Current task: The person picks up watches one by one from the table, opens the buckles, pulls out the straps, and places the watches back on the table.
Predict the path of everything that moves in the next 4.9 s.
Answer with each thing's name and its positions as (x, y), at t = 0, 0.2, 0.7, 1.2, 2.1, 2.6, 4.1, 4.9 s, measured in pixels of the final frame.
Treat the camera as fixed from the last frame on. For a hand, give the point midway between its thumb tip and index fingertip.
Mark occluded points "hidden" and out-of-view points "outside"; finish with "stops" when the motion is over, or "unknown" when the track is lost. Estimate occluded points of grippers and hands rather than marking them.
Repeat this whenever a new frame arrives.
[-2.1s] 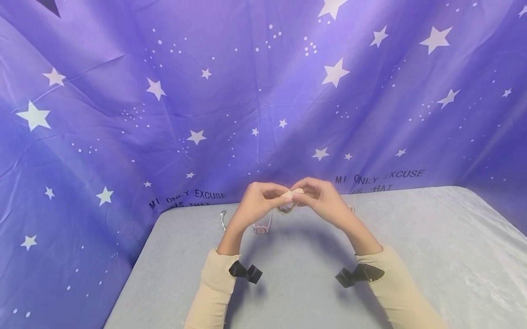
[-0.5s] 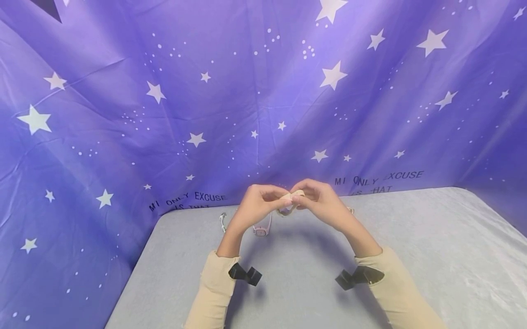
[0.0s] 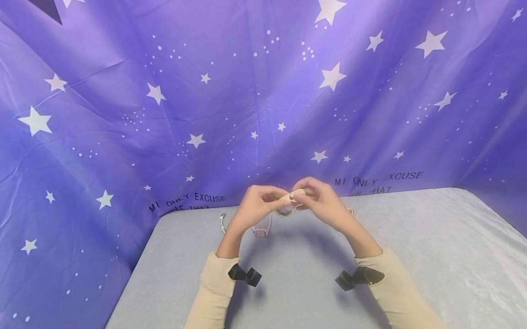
right hand: (298, 196) (298, 195) (299, 193) (301, 191) (304, 185) (305, 185) (300, 190) (295, 194)

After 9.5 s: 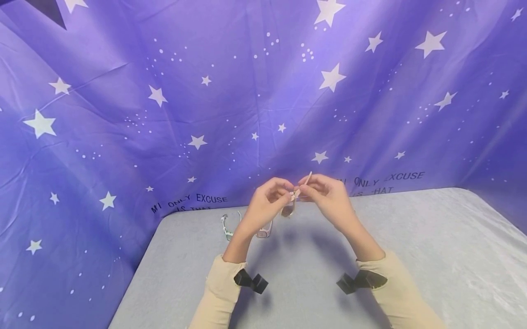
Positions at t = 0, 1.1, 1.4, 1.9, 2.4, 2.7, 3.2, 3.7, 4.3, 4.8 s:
right hand: (304, 187) (300, 189) (296, 195) stops

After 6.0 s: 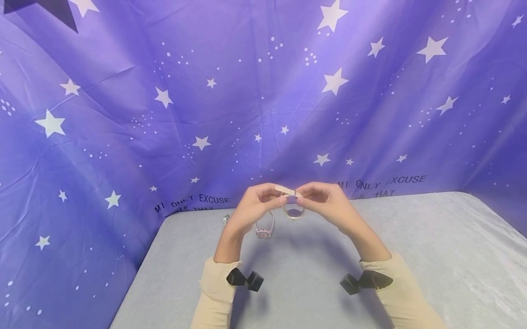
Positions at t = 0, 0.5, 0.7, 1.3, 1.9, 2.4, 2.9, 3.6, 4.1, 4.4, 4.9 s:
cream-colored wristwatch: (294, 206) (297, 205) (297, 206) (295, 205) (291, 205) (289, 205) (288, 204) (288, 207) (289, 209) (288, 208) (288, 217)
left hand: (291, 198) (294, 198) (293, 198) (288, 197) (286, 196) (283, 195) (278, 192) (278, 192) (282, 194) (281, 192) (281, 202)

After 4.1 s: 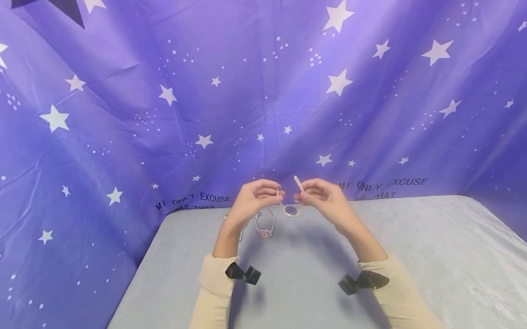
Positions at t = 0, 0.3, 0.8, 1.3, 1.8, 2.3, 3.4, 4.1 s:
cream-colored wristwatch: (291, 208) (289, 208) (290, 217) (290, 223) (290, 229) stops
left hand: (284, 194) (283, 192) (283, 201) (285, 208) (284, 216) stops
right hand: (304, 193) (303, 192) (302, 195) (300, 203) (300, 211) stops

